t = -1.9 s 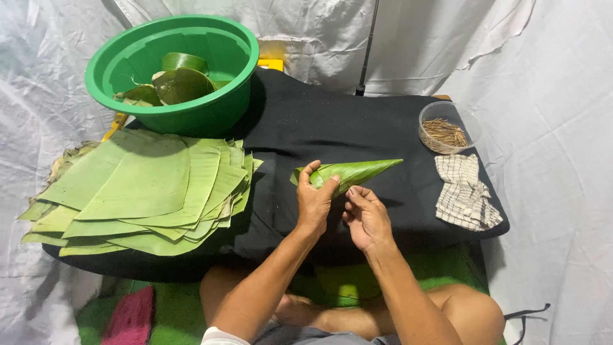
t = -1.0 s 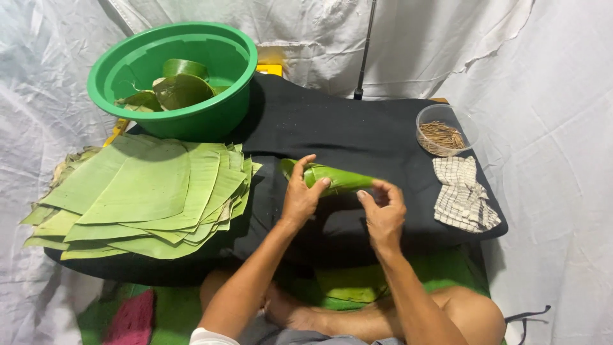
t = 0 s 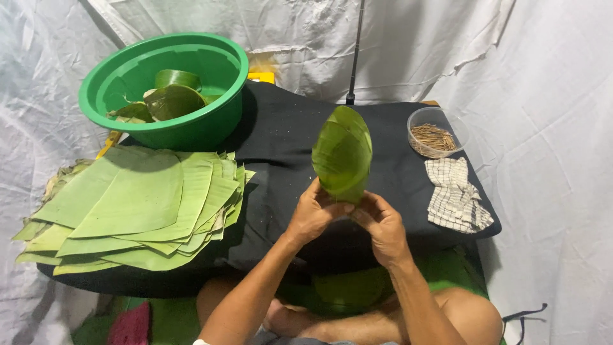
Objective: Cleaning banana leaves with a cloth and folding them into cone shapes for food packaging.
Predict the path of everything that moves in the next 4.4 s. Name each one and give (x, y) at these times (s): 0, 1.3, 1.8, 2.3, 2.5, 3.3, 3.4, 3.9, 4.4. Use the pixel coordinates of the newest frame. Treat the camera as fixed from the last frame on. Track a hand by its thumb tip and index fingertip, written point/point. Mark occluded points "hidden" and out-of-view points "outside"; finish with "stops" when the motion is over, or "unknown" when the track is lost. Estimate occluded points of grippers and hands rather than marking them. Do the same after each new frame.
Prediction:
banana leaf cone: (343, 161) (347, 202) (346, 206) (332, 183) (334, 176) (341, 185) (345, 190) (345, 202) (345, 210)
left hand: (357, 210)/(344, 180) (336, 207)/(325, 180) (335, 208)/(324, 181) (330, 215)/(327, 197) (343, 224)/(335, 188) (340, 213)/(331, 186) (341, 215)/(337, 192) (318, 211)/(338, 205) (337, 227)/(342, 215)
right hand: (351, 212)/(358, 189) (351, 230)/(380, 196) (350, 230)/(349, 230) (347, 223)/(376, 185) (344, 224)/(359, 190) (340, 222)/(354, 195) (338, 221)/(362, 187) (360, 199)/(373, 163) (380, 173)/(368, 180)

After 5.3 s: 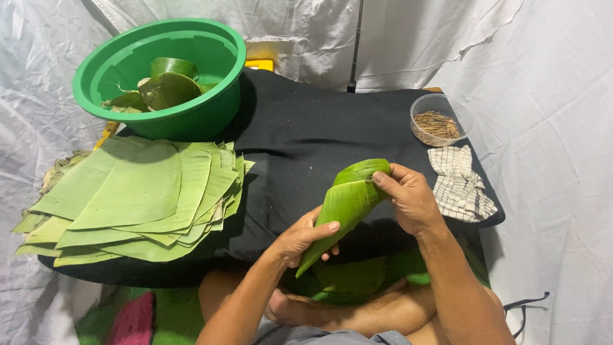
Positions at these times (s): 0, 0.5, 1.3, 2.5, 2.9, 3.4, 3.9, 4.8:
left hand: (338, 225)/(343, 210) (338, 225)/(343, 211) (330, 215)/(338, 205) (330, 219)/(337, 206) (327, 210)/(336, 201) (331, 220)/(336, 203) (329, 222)/(335, 203) (328, 216)/(336, 203)
right hand: (375, 172)/(371, 176) (378, 165)/(366, 174) (365, 178)/(360, 179) (372, 173)/(361, 188) (368, 180)/(362, 189) (367, 180)/(359, 189) (368, 179)/(360, 191) (358, 191)/(357, 183)

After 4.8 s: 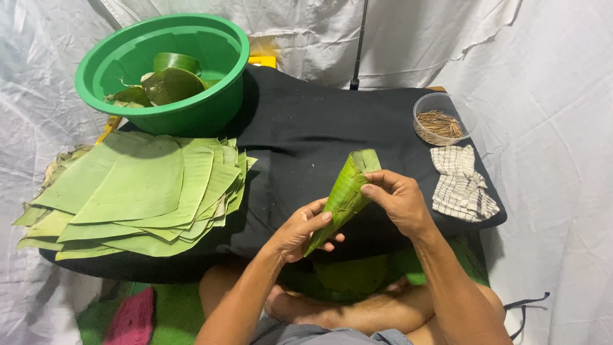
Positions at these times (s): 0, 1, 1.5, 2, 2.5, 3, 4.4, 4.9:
banana leaf cone: (345, 197) (342, 197) (342, 183) (348, 171) (341, 207) (344, 229) (300, 115) outside
left hand: (330, 213)/(337, 200) (325, 202)/(341, 202) (325, 200)/(331, 189) (334, 202)/(328, 178) (329, 206)/(324, 179) (323, 209)/(329, 209) (290, 163)/(279, 123) (218, 66)/(193, 17)
right hand: (360, 189)/(359, 180) (351, 195)/(360, 173) (352, 192)/(373, 162) (346, 197)/(357, 176) (347, 217)/(357, 184) (354, 219)/(358, 214) (310, 160)/(313, 130) (242, 68)/(240, 36)

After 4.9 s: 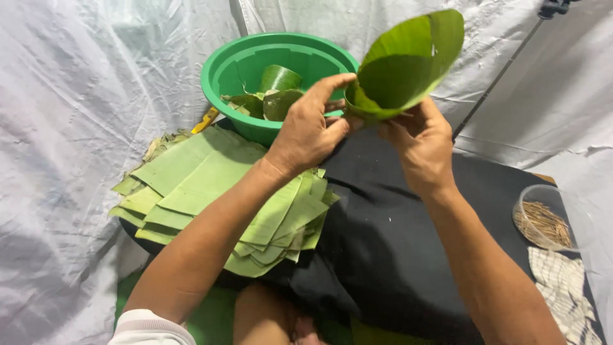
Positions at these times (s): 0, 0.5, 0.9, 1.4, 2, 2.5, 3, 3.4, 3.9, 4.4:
banana leaf cone: (400, 72) (350, 39) (337, 66) (323, 76) (290, 84) stops
small rounded banana leaf sheet: (213, 187) (213, 187) (213, 187) (213, 187) (213, 187) (213, 187) (213, 187) (213, 187) (252, 188) (333, 196)
left hand: (356, 119)/(354, 71) (323, 88)/(327, 35) (320, 106)/(321, 69) (322, 120)/(320, 104) (323, 120)/(321, 114) (314, 119)/(313, 108) (265, 154)/(269, 144) (269, 214)/(253, 185) (274, 210)/(277, 187) (306, 268)/(287, 198)
right hand: (376, 126)/(387, 96) (345, 89)/(348, 65) (337, 102)/(337, 91) (343, 109)/(342, 94) (339, 116)/(336, 107) (337, 124)/(338, 107) (316, 173)/(314, 157) (296, 202)/(293, 188) (297, 190)/(301, 189) (362, 206)/(365, 195)

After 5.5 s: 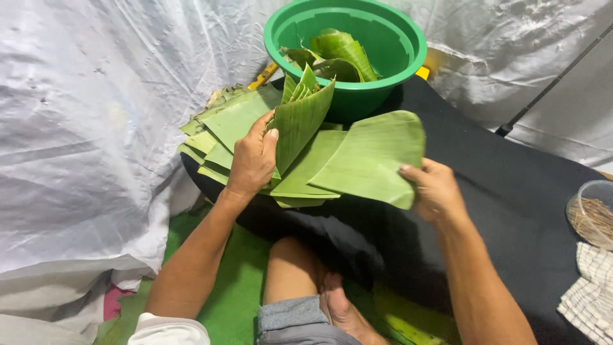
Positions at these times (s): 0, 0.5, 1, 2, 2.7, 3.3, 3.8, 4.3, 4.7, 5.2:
small rounded banana leaf sheet: (375, 161) (333, 162) hidden hidden hidden hidden hidden hidden hidden hidden
large rectangular banana leaf sheet: (268, 120) (267, 127) (286, 133) (280, 137) (273, 127) (274, 131) (319, 137) (448, 215) (467, 238) (480, 242)
white checkered cloth: (589, 292) (589, 292) (589, 292) (589, 292) (589, 292) (589, 292) (589, 292) (589, 292) (589, 292) (599, 301)
stack of banana leaf sheets: (287, 139) (286, 144) (279, 159) stops
left hand: (272, 133)/(277, 113) (295, 148)/(304, 124) (302, 141)/(297, 127) (218, 110)/(218, 108) (201, 109)/(207, 109) (203, 110)/(209, 113) (246, 119)/(245, 112) (387, 198)/(396, 172) (400, 218)/(406, 210) (406, 227)/(409, 212)
right hand: (403, 170)/(406, 162) (344, 159)/(350, 148) (365, 155)/(366, 144) (330, 158)/(338, 157) (340, 158)/(356, 149) (338, 144)/(349, 141) (397, 147)/(397, 150) (527, 231)/(540, 231) (559, 254)/(573, 254) outside

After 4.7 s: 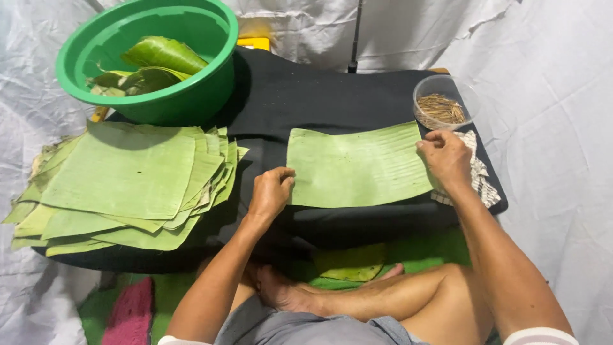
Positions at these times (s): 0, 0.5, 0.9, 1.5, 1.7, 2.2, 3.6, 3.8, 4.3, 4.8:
large rectangular banana leaf sheet: (356, 168) (363, 167) (356, 171) (362, 168) (363, 169) (362, 172) (374, 168) (365, 170) (372, 166) (367, 168)
white checkered cloth: (477, 174) (466, 164) (379, 161) (391, 152) (408, 152) (384, 152) (354, 164) (409, 161) (327, 180) (438, 167)
left hand: (292, 181)/(294, 171) (298, 186)/(297, 172) (297, 182)/(301, 174) (301, 184)/(303, 174) (307, 184)/(310, 180) (307, 188)/(309, 172) (313, 205)/(303, 170) stops
right hand: (419, 145)/(428, 140) (474, 167)/(479, 151) (387, 161)/(385, 143) (378, 153)/(384, 140) (392, 153)/(397, 141) (387, 149)/(381, 140) (342, 168)/(348, 151) (400, 158)/(403, 145) (331, 176)/(322, 165) (439, 166)/(433, 154)

